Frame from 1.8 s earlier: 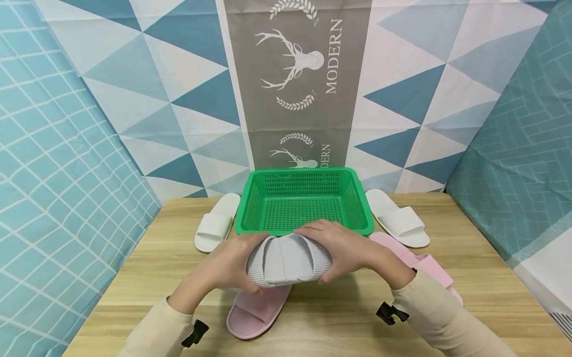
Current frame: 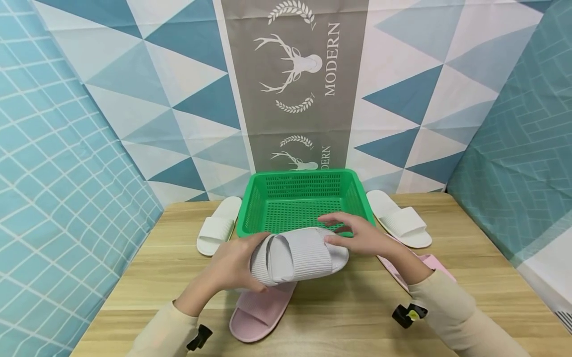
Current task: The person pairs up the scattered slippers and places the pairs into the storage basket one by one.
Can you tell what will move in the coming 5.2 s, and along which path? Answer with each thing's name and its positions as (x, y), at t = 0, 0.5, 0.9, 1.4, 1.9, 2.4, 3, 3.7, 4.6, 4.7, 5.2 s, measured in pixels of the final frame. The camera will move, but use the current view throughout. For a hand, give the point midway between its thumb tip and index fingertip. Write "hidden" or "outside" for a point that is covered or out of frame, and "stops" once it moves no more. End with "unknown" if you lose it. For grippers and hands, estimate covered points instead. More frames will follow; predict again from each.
nested pair of gray slippers: (288, 256) (290, 255) (289, 257) (292, 250) (292, 246) (294, 247) (292, 246) (289, 237) (287, 219) (287, 216) (286, 208)
left hand: (263, 262) (264, 262) (263, 263) (243, 252) (230, 242) (237, 251) (235, 248) (233, 243) (234, 225) (234, 224) (236, 216)
right hand: (317, 233) (323, 241) (319, 245) (327, 240) (330, 237) (331, 237) (334, 233) (357, 213) (370, 210) (369, 211) (367, 215)

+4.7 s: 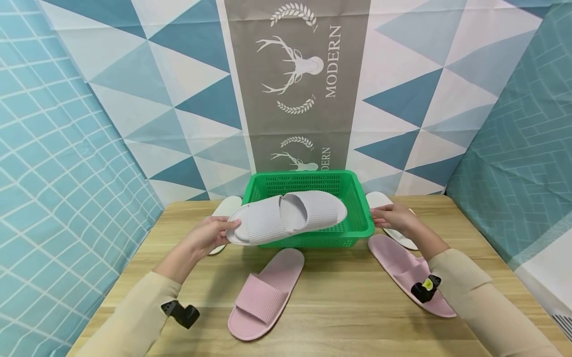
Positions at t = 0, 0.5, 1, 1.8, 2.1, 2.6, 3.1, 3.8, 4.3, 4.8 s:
nested pair of gray slippers: (287, 216) (286, 208) (287, 199) (292, 186) (295, 182) (298, 179) (303, 183) (310, 186) stops
left hand: (234, 223) (237, 215) (239, 205) (247, 186) (250, 181) (258, 177) (267, 175) (276, 177) stops

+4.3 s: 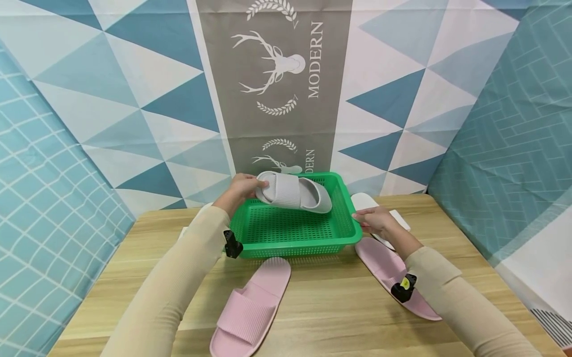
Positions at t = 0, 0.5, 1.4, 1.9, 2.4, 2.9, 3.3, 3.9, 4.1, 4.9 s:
nested pair of gray slippers: (294, 191) (295, 193) (291, 195) (290, 197) (288, 199) (288, 202) (287, 211) stops
left hand: (259, 183) (262, 181) (253, 182) (249, 190) (246, 194) (248, 196) (254, 191) (242, 192) (235, 195) (214, 227)
right hand: (351, 215) (351, 215) (351, 216) (351, 216) (351, 215) (351, 215) (351, 217) (349, 217) (350, 218) (379, 229)

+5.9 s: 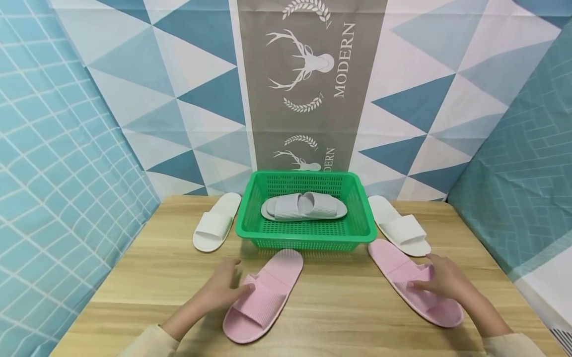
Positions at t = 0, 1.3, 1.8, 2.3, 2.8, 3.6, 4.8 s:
pink slipper: (264, 296) (264, 295) (256, 285) (254, 279) (254, 280) (253, 281) (252, 286)
pink slipper: (414, 283) (404, 288) (386, 292) (360, 285) (358, 283) (359, 284) (360, 287)
left hand: (239, 276) (245, 296) (230, 284) (237, 278) (237, 277) (236, 277) (235, 283)
right hand: (416, 273) (408, 288) (393, 289) (366, 280) (365, 283) stops

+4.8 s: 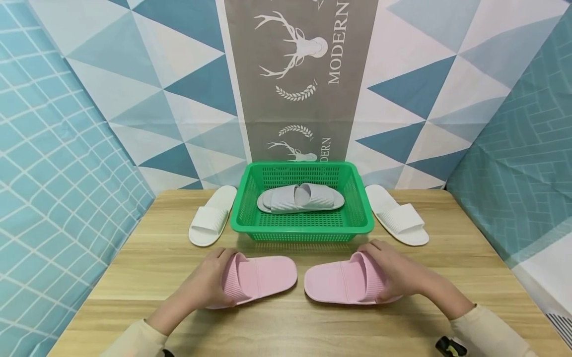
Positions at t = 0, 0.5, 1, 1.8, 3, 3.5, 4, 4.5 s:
pink slipper: (249, 281) (250, 278) (249, 276) (251, 272) stops
pink slipper: (357, 281) (357, 277) (358, 275) (361, 266) (358, 263) (357, 261) stops
left hand: (230, 279) (230, 278) (230, 277) (232, 272) (230, 267) stops
right hand: (363, 281) (362, 278) (364, 274) (368, 266) (365, 262) (362, 259) (358, 260) (358, 261)

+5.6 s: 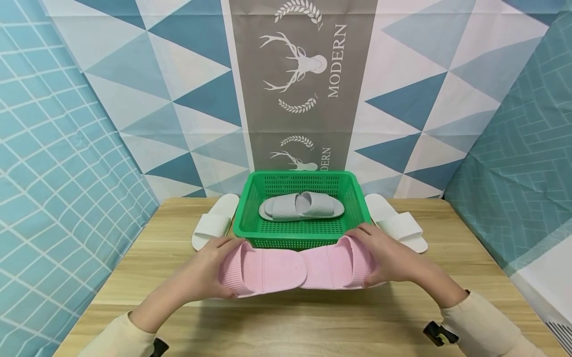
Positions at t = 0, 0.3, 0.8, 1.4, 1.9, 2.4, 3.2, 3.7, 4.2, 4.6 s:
pink slipper: (343, 266) (341, 267) (338, 267) (337, 268) (336, 269) (337, 270) (336, 271) (334, 271) stops
right hand: (348, 264) (346, 265) (344, 265) (343, 266) (343, 266) (343, 267) (341, 269) (340, 269) stops

